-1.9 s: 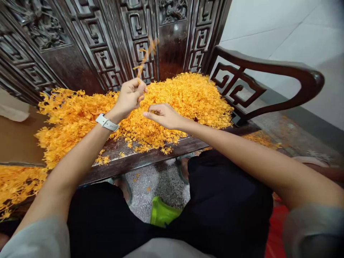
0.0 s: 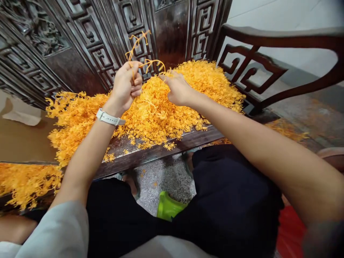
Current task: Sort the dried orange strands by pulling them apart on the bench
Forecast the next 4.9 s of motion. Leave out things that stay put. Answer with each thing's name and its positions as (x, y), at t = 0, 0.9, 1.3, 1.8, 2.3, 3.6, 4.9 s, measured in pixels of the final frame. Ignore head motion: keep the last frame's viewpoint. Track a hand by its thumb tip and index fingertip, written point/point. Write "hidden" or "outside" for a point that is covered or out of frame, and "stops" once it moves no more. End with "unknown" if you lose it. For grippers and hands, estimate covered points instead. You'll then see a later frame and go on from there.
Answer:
branched orange sprig: (139, 64) (117, 67) (122, 59) (99, 75) (118, 83) (130, 102) (120, 100)
left hand: (137, 63)/(134, 67) (125, 65)/(123, 73) (132, 64)/(131, 68) (107, 71)/(101, 75) (131, 81)/(125, 83) (139, 103)/(137, 108) (121, 86)/(123, 93)
right hand: (160, 89)/(159, 78) (152, 99)/(147, 94) (129, 95)/(148, 100) (154, 89)/(155, 82) (147, 88)/(150, 91) unknown

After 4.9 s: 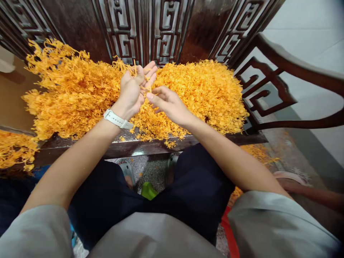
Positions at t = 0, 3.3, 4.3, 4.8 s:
branched orange sprig: (138, 77) outside (190, 15) (163, 24)
left hand: (146, 59)/(143, 69) outside (197, 8)/(199, 4) (166, 30)/(163, 10)
right hand: (147, 93)/(151, 96) (154, 119)/(160, 127) (188, 84)/(190, 79) (178, 83)/(176, 107)

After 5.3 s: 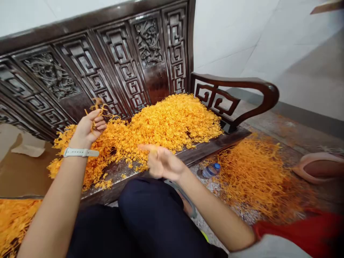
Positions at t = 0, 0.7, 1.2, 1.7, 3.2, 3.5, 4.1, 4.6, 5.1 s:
branched orange sprig: (98, 113) (190, 151) hidden hidden hidden hidden hidden hidden hidden
branched orange sprig: hidden hidden hidden hidden (136, 99) (128, 118) (145, 140) (119, 127) (135, 127)
left hand: (100, 113)/(97, 115) (167, 164)/(176, 153) (126, 145)/(127, 138) (107, 148)/(105, 140) (101, 133)/(96, 128) (134, 127)/(132, 118) (134, 141)/(138, 142) (120, 134)/(123, 136) (132, 137)/(133, 128)
right hand: (149, 166)/(143, 169) (180, 148)/(173, 151) unknown

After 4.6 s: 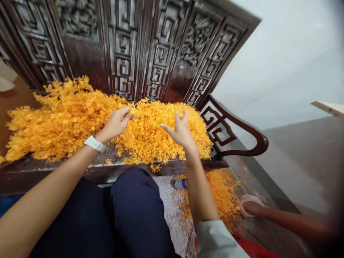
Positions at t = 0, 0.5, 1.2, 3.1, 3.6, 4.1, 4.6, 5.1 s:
branched orange sprig: (135, 106) (151, 115) (158, 127) (142, 135) (153, 137) (151, 141) (152, 128) (152, 131)
left hand: (132, 115)/(134, 118) (143, 124)/(147, 115) (150, 135)/(153, 131) (133, 136)/(141, 138) (148, 143)/(151, 147) (144, 142)/(152, 146) (152, 131)/(155, 124) (152, 127)/(149, 132)
right hand: (161, 124)/(176, 109) (164, 115)/(162, 113) (166, 115)/(163, 120) unknown

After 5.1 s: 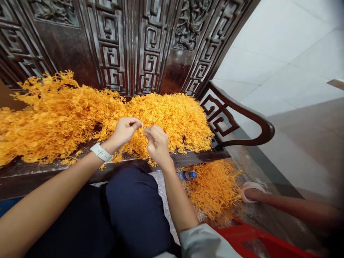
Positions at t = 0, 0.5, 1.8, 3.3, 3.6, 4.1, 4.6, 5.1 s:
branched orange sprig: (143, 128) (147, 119) (151, 118) (144, 107) (155, 120) (154, 131) (151, 129) (150, 123)
left hand: (144, 123)/(141, 128) (145, 109)/(146, 112) (156, 114)/(151, 97) (146, 106)/(142, 113) (155, 117)/(150, 124) (159, 135)/(152, 140) (159, 131)/(155, 136) (156, 119)/(150, 120)
right hand: (147, 134)/(144, 139) (156, 122)/(162, 115) (152, 127)/(150, 125) (190, 98)/(184, 98) (169, 104)/(160, 110) (179, 95)/(179, 107) unknown

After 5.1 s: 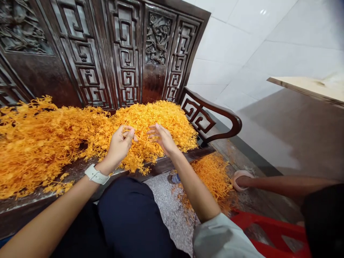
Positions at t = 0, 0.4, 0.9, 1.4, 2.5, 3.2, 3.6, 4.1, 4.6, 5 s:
branched orange sprig: (132, 134) (135, 137) (143, 147) (128, 142) (116, 125) (109, 126) (100, 122) (107, 113) stops
left hand: (136, 130)/(133, 132) (136, 132)/(128, 130) (153, 147)/(146, 152) (141, 142)/(135, 147) (124, 125)/(120, 125) (114, 117)/(112, 119) (97, 113)/(95, 117) (107, 123)/(100, 120) unknown
right hand: (156, 122)/(151, 127) (160, 127)/(154, 130) (164, 119)/(162, 130) (176, 103)/(172, 112) (152, 122)/(154, 115) (134, 134)/(134, 138) (126, 187)/(121, 197) (121, 152)/(129, 132) (129, 165)/(119, 171) (147, 145)/(157, 130)

